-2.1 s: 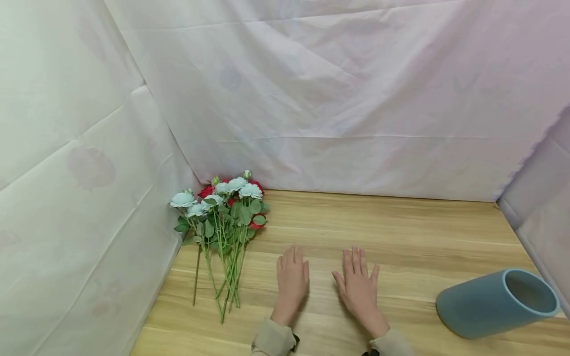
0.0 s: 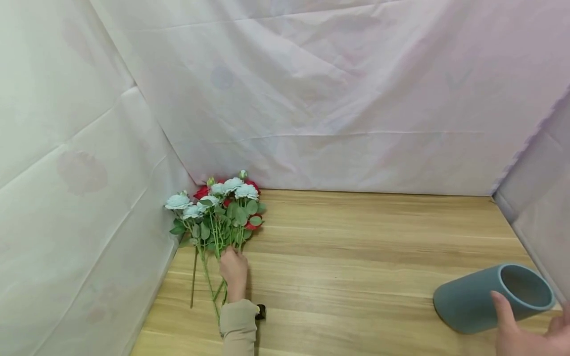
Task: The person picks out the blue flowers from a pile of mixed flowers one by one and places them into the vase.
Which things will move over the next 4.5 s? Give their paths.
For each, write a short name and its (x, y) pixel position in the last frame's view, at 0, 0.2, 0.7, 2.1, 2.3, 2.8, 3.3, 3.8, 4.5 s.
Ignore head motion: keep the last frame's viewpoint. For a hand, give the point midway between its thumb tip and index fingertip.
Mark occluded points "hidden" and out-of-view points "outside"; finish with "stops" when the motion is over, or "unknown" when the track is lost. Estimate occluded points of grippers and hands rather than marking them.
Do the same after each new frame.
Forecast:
blue-gray ceramic vase: (490, 299) (490, 299) (492, 298) (489, 295) (482, 290) (469, 284) (448, 277) (426, 269) (395, 257)
light blue flower stem: (240, 216) (240, 216) (240, 214) (240, 196) (236, 194) (234, 194) (241, 191) stops
left hand: (237, 254) (237, 254) (238, 254) (242, 241) (242, 239) (245, 240) (252, 238) stops
right hand: (547, 299) (524, 294) (512, 293) (519, 299) (509, 294) (494, 290) (471, 283) (447, 274) (414, 260)

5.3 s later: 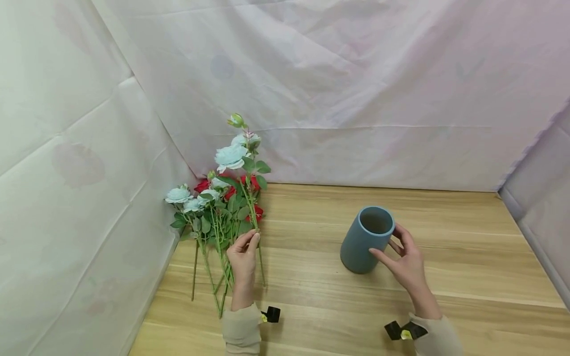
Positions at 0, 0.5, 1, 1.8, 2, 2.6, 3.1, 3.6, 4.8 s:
blue-gray ceramic vase: (367, 239) (354, 233) (349, 232) stops
light blue flower stem: (246, 186) (246, 186) (246, 186) (259, 182) (264, 180) (289, 173) (303, 171) (308, 173) (379, 127)
left hand: (257, 234) (256, 234) (258, 233) (270, 233) (277, 233) (302, 232) (312, 234) (315, 235) (259, 232)
right hand: (383, 238) (369, 230) (364, 227) (375, 224) (362, 243) (310, 253) (313, 251) (313, 252) (354, 216)

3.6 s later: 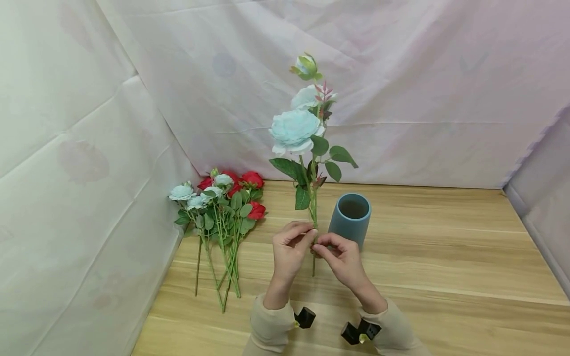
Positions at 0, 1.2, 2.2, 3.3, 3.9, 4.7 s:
light blue flower stem: (310, 170) (381, 124) (414, 98) (387, 132) (378, 141) (381, 143)
left hand: (317, 231) (262, 229) (241, 236) (222, 241) (219, 245) (220, 246)
right hand: (315, 248) (355, 212) (376, 184) (367, 201) (366, 208) (366, 212)

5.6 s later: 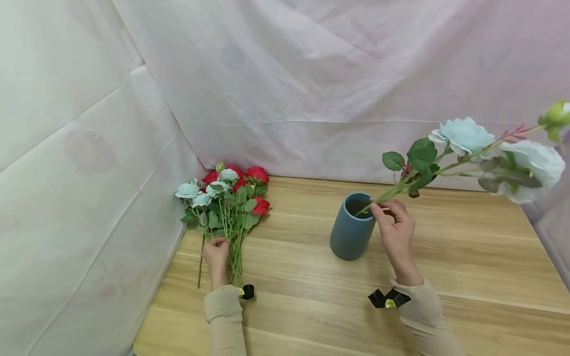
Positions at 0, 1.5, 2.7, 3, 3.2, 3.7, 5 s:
light blue flower stem: (427, 172) (393, 179) (399, 184) stops
light blue flower stem: (223, 207) (221, 191) (250, 182) (264, 179) (275, 178) (288, 179) (302, 182)
left hand: (226, 241) (230, 228) (277, 230) (288, 232) (293, 233) (303, 234) (312, 236)
right hand: (376, 205) (367, 210) (304, 254) (302, 253) (303, 253) (306, 252) (312, 250)

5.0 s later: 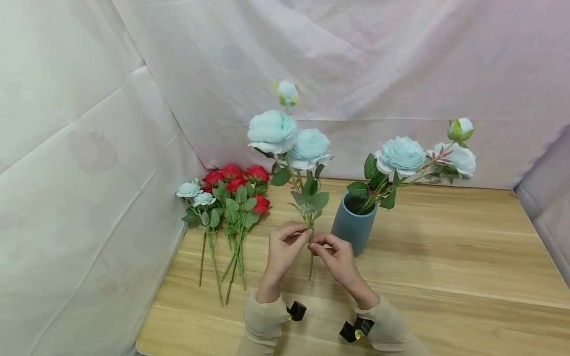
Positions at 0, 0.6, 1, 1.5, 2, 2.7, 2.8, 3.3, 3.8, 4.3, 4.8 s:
light blue flower stem: (301, 178) (307, 173) (331, 166) (373, 148) (406, 139) (415, 136) (424, 135) (468, 125) (456, 118) (432, 118) (425, 121)
left hand: (311, 232) (299, 227) (258, 225) (212, 234) (197, 240) (209, 246) stops
right hand: (311, 246) (320, 241) (334, 233) (359, 224) (374, 218) (378, 216) (381, 215) (397, 200) (397, 193) (390, 186) (387, 189)

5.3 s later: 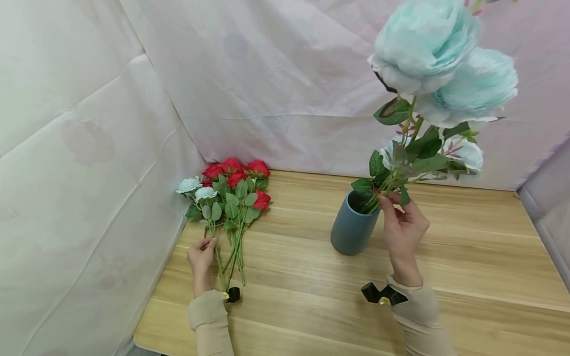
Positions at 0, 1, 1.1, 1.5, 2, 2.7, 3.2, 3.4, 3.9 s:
light blue flower stem: (415, 132) (399, 138) (396, 139) (384, 147) (384, 155) (397, 152) (385, 148) (391, 149) (396, 154)
right hand: (386, 196) (381, 201) (381, 201) (381, 205) (380, 205) (379, 207) (378, 205) stops

